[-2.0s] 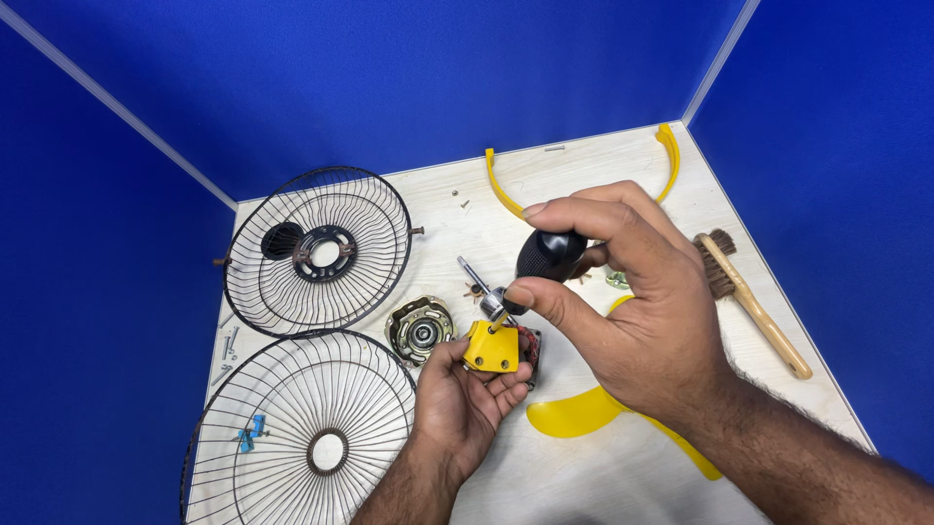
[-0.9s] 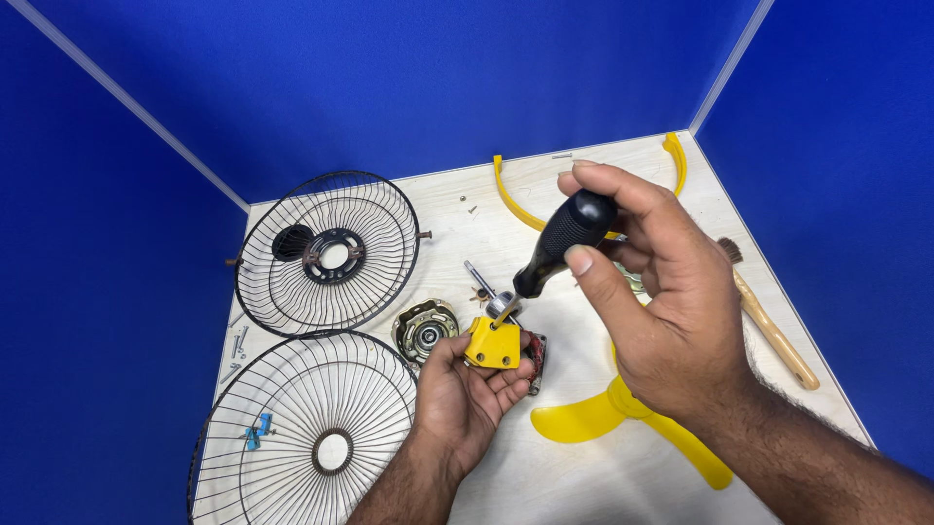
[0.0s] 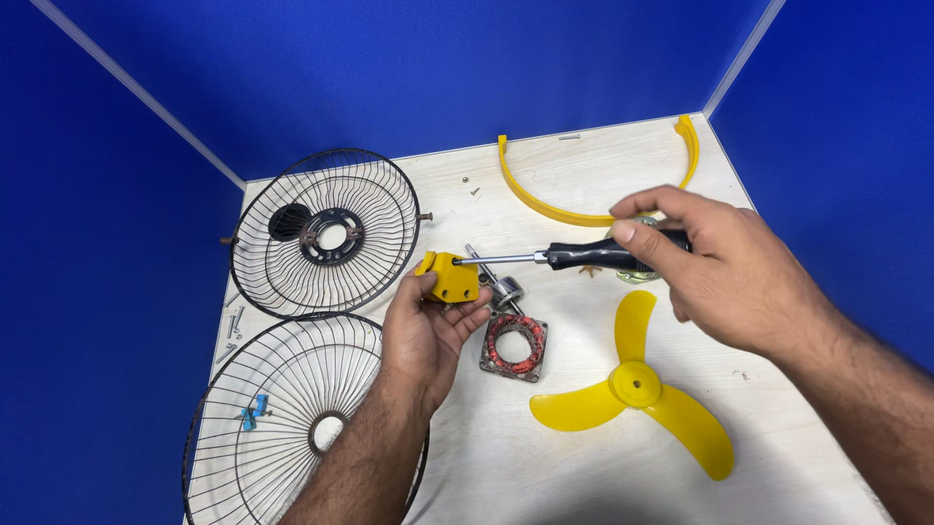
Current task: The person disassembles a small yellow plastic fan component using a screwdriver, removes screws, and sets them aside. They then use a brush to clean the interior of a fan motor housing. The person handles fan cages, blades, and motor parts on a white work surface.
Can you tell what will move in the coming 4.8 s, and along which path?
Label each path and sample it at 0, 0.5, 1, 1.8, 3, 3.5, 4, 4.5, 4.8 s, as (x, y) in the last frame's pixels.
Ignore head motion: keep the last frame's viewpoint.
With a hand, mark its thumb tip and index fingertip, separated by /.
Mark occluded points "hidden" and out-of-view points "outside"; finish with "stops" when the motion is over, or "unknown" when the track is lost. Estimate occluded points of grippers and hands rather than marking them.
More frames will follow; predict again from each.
black-handled screwdriver: (575, 255) (586, 300) (579, 312) (572, 339) (569, 338) (567, 335) (556, 342) (560, 342) (564, 334)
yellow plastic casing half with tab: (436, 276) (442, 269) (442, 269) (442, 260) (433, 262) stops
left hand: (430, 275)/(451, 265) (455, 285)/(448, 257) (461, 285)/(451, 246) (444, 273)/(452, 241) (434, 272)/(444, 244) stops
right hand: (624, 240)/(626, 228) (612, 348)/(627, 341) (605, 317)/(603, 339) (612, 350)/(576, 354) (610, 343)/(590, 363) (605, 334)/(582, 371) (602, 362)/(584, 369) (601, 361)/(581, 377) (585, 372)/(580, 367)

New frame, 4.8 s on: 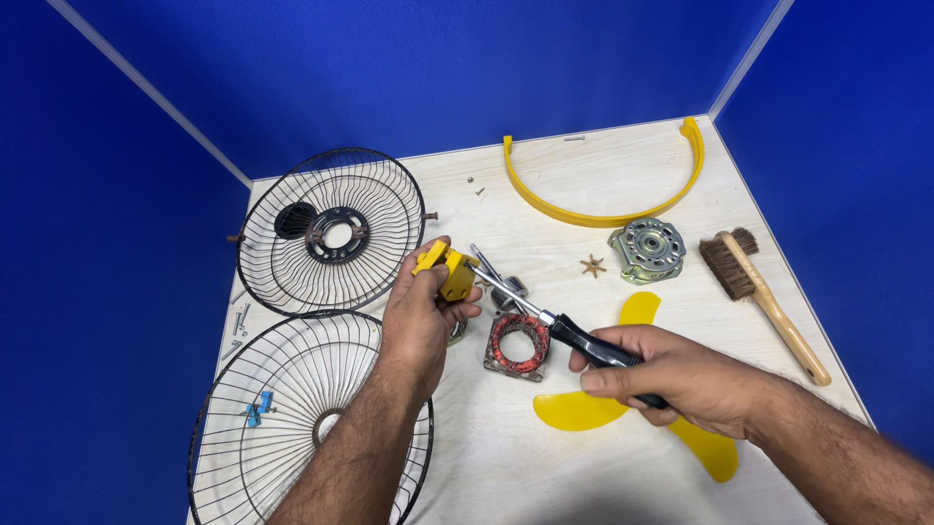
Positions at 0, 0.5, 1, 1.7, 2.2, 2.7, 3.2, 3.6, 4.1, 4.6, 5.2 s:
black-handled screwdriver: (569, 332) (575, 334) (576, 336) (578, 334) (579, 337) (585, 336) (583, 340) (583, 336) (600, 334) (579, 310) (592, 261)
yellow plastic casing half with tab: (432, 260) (434, 261) (437, 260) (439, 257) (439, 258) (442, 262) (443, 263) (443, 262) (432, 262) (457, 272) (476, 283)
yellow plastic casing half with screw holes: (458, 276) (461, 277) (462, 276) (464, 274) (464, 276) (467, 279) (468, 280) (468, 279) (460, 278) (485, 288) (504, 298)
small metal screw: hidden hidden hidden (477, 264) (476, 266) (476, 269) (477, 270) (479, 269) (469, 268) (488, 275) (513, 284)
left hand: (432, 273)/(445, 242) (435, 274)/(448, 245) (437, 271)/(449, 242) (440, 271)/(451, 242) (442, 271)/(453, 241) (444, 276)/(456, 247) (445, 276)/(456, 246) (446, 275)/(457, 246) (433, 275)/(446, 248) (461, 280)/(466, 259) (483, 290)/(491, 270)
right hand: (591, 371)/(586, 366) (602, 376)/(573, 361) (597, 382)/(577, 361) (600, 347)/(582, 370) (601, 349)/(573, 371) (609, 327)/(572, 362) (612, 333)/(580, 359) (599, 343)/(580, 351) (619, 339)/(601, 333) (586, 335)/(591, 306) (521, 292)/(521, 282)

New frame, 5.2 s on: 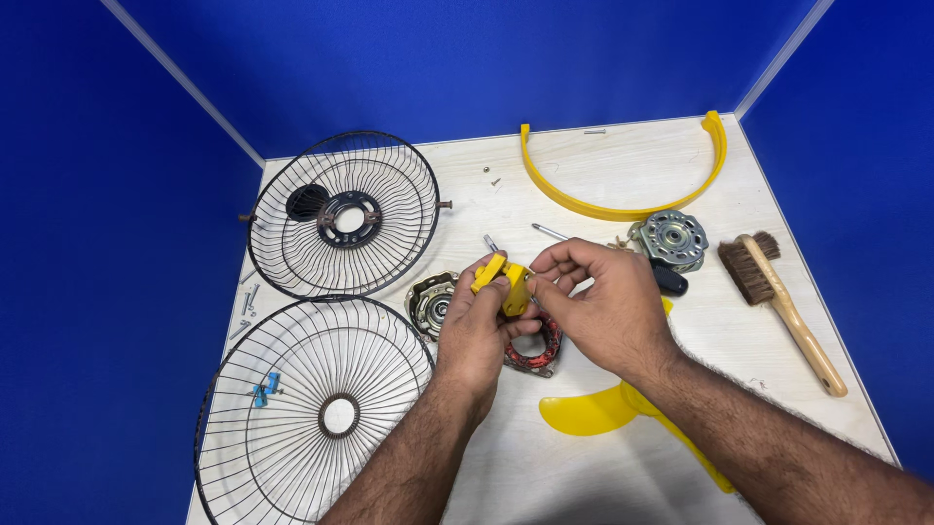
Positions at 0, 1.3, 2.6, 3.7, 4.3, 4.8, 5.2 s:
yellow plastic casing half with tab: (489, 273) (498, 273) (479, 256) (516, 244) (501, 251) (491, 240) (491, 240)
yellow plastic casing half with screw holes: (517, 289) (525, 289) (510, 264) (555, 220) (557, 290) (559, 283) (559, 283)
small metal screw: (530, 276) (540, 279) (617, 188) (580, 143) stops
left hand: (497, 280)/(504, 261) (507, 278)/(512, 256) (483, 254)/(494, 250) (485, 224)/(518, 244) (495, 239)/(480, 251) (474, 287)/(451, 241) (465, 399)/(437, 332)
right hand: (536, 284)/(537, 274) (554, 282)/(553, 283) (628, 200)/(629, 194) (570, 213)/(551, 199) (566, 298)/(571, 273) (567, 343)/(581, 303) (576, 386)/(572, 333)

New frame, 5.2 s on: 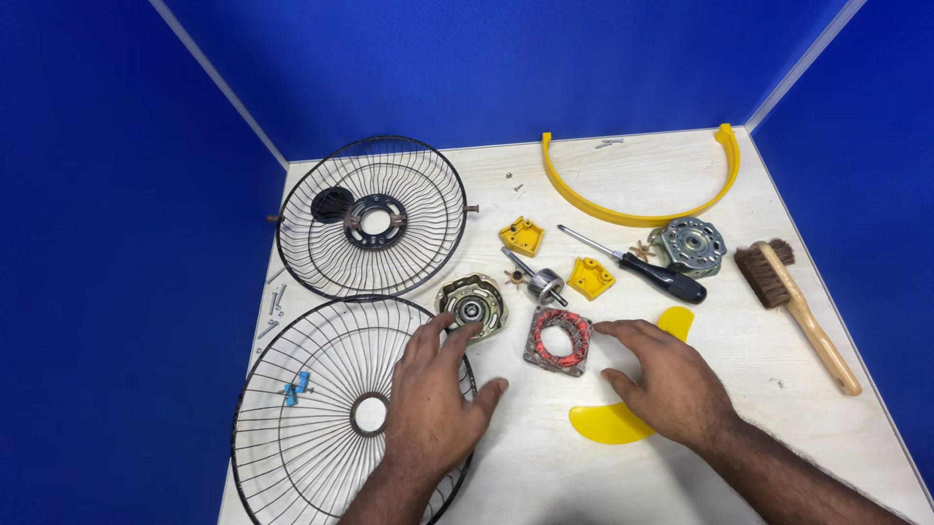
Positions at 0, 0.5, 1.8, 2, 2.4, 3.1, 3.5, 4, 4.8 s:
wooden brush: (797, 305) (797, 305) (783, 278) (746, 249) (721, 234) (762, 215) (683, 269) (668, 297) (643, 340)
silver metal motor end cover: (689, 248) (689, 248) (689, 248) (689, 248) (685, 231) (721, 201) (635, 226) (547, 280) (492, 303)
yellow three-blade fan propeller: (667, 398) (667, 398) (667, 398) (667, 398) (667, 398) (667, 398) (667, 398) (667, 398) (645, 390)
left hand: (501, 387)/(471, 322) (503, 433)/(459, 333) (507, 342)/(466, 271) (505, 345)/(471, 279) (491, 347)/(466, 287) (491, 323)/(466, 267) (593, 309)/(537, 244) (579, 328)/(546, 263) (524, 350)/(495, 285)
right hand: (605, 376)/(600, 325) (602, 376)/(615, 311) (741, 293)/(795, 253) (689, 258)/(755, 247) (658, 247)/(749, 189) (719, 202)/(777, 180) (691, 210)/(628, 246) (654, 267)/(615, 287) (608, 341)/(648, 282)

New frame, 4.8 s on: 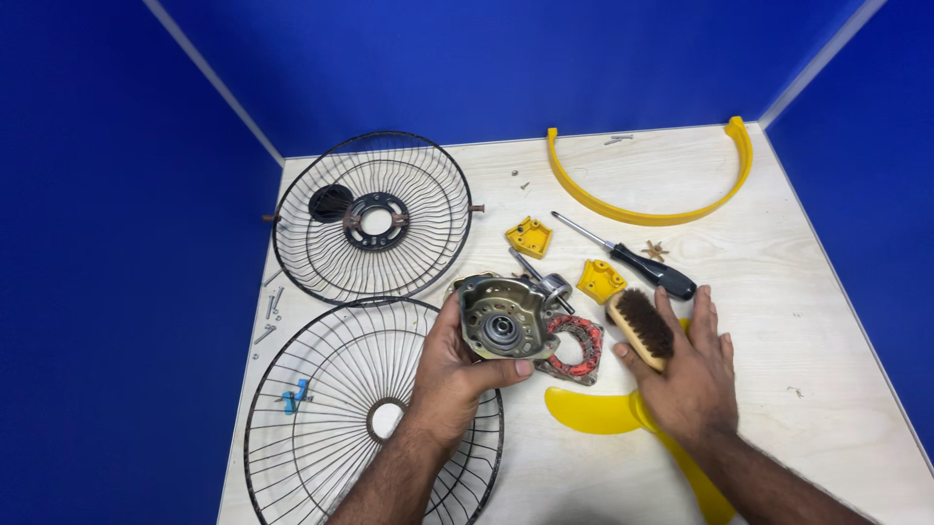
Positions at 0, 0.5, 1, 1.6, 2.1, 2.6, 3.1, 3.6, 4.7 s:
black-handled screwdriver: (623, 255) (580, 220) (576, 229) (541, 248) (561, 247) stops
yellow plastic casing half with screw holes: (600, 281) (595, 275) (589, 278) (579, 301) (594, 297) stops
wooden brush: (655, 354) (659, 273) (652, 236) (647, 235) (664, 271) (616, 290) (641, 296) (666, 281) (624, 296)
silver metal motor end cover: (502, 319) (500, 316) (494, 309) (496, 301) (531, 265) (525, 252) (543, 291) (528, 252) (543, 230)
yellow three-blade fan propeller: (657, 407) (607, 375) (614, 365) stops
curved yellow plastic bracket: (652, 220) (652, 220) (640, 231) (575, 238) (587, 230) stops
square motor stator with red windings: (569, 350) (552, 336) stops
left hand: (534, 366)/(503, 295) (528, 365)/(501, 291) (521, 355)/(492, 286) (523, 348)/(494, 272) (546, 307)/(509, 227) (513, 252)/(532, 218) (474, 254)/(578, 293) (458, 222)/(560, 254) (518, 226)/(538, 184)
right hand: (617, 352)/(660, 292) (626, 271)/(655, 216) (626, 235)/(671, 200) (621, 235)/(650, 210) (657, 287)/(649, 230) (607, 303)/(597, 219) (656, 326)/(634, 254) (678, 328)/(653, 269) (632, 310)/(586, 290)

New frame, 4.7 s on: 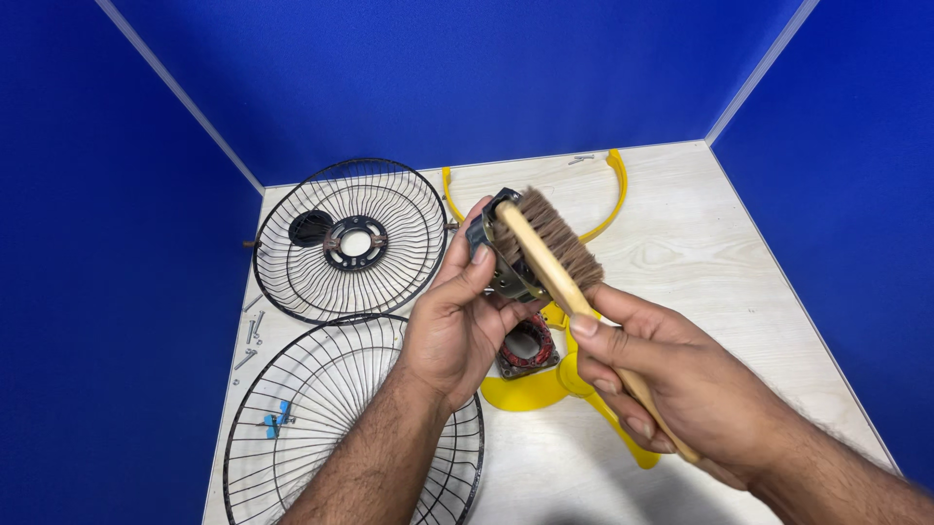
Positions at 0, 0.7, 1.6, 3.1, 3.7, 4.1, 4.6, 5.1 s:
wooden brush: (579, 309) (606, 290) (602, 296) (552, 318) (554, 336) (556, 337) (570, 313) (565, 324)
silver metal motor end cover: (504, 251) (527, 294) (498, 282) (476, 226) (483, 255) (485, 257) (479, 261) (467, 277)
left hand: (478, 248)/(497, 208) (483, 242)/(549, 285) (454, 240)/(524, 278) (421, 218)/(462, 165) (429, 247)/(473, 201) (432, 248)/(477, 214) (412, 235)/(491, 248) (415, 258)/(483, 262)
right hand: (586, 321)/(546, 305) (610, 318)/(594, 259) (595, 322)/(579, 251) (554, 356)/(551, 326) (539, 364)/(537, 313) (534, 369)/(527, 322) (562, 348)/(569, 293) (576, 364)/(575, 319)

